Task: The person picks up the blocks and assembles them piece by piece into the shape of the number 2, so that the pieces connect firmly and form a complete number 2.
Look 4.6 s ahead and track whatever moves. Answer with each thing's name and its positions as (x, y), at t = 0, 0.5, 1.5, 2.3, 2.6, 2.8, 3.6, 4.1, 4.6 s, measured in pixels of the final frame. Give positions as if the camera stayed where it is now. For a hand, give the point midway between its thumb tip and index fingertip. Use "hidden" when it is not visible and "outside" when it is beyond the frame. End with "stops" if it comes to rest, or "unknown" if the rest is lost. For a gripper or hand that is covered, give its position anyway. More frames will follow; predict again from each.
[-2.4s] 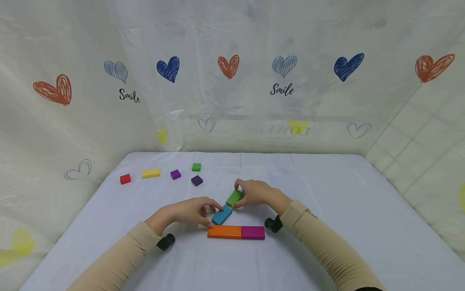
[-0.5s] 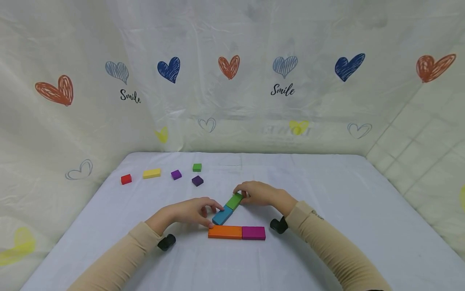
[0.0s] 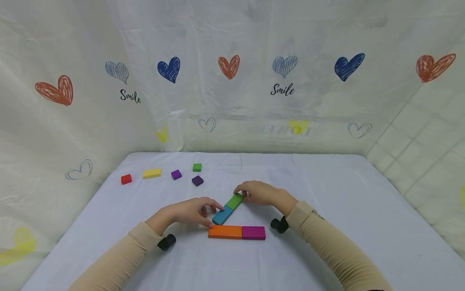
left hand: (224, 219) (224, 219) (224, 219) (214, 197) (205, 187) (202, 183) stops
right hand: (245, 199) (245, 199) (247, 202) (246, 216) (247, 219) stops

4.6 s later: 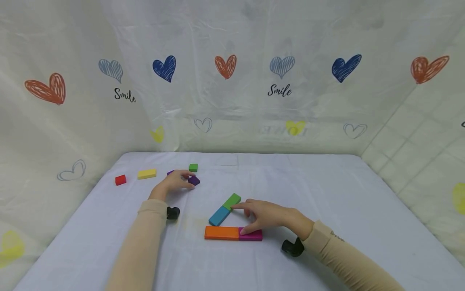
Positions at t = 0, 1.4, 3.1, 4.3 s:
small dark purple block: (194, 181) (216, 173) (235, 186) (237, 189)
left hand: (200, 182) (223, 174) (242, 188) (242, 188)

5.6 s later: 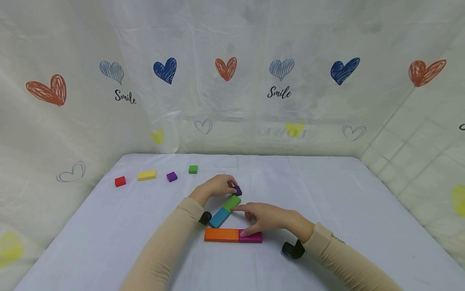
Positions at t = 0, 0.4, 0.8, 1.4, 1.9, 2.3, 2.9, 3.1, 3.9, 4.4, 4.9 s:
left hand: (243, 191) (243, 191) (242, 189) (236, 182) (228, 174) (215, 169) (202, 168) (201, 168) (198, 167) (199, 170) (201, 172)

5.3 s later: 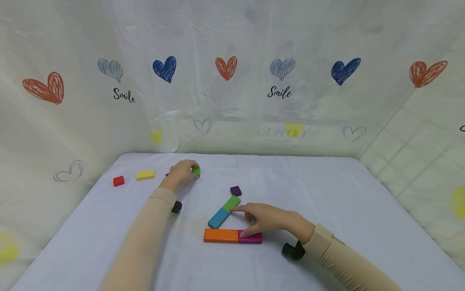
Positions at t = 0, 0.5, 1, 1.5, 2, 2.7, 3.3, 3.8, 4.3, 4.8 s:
small green square block: (196, 171) (199, 173) (205, 173) (208, 176) (215, 178) (223, 179) (226, 181) stops
left hand: (203, 172) (205, 173) (212, 175) (216, 177) (223, 179) (230, 180) (234, 182) stops

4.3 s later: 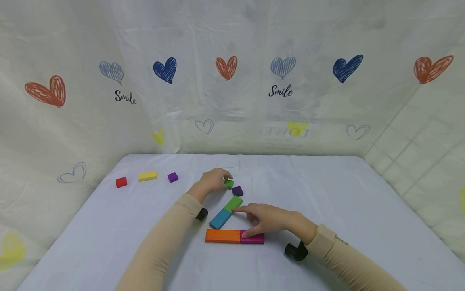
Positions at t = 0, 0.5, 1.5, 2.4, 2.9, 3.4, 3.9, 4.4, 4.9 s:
left hand: (236, 184) (235, 184) (235, 185) (234, 182) (230, 178) (211, 172) (193, 172) (179, 174) (175, 176)

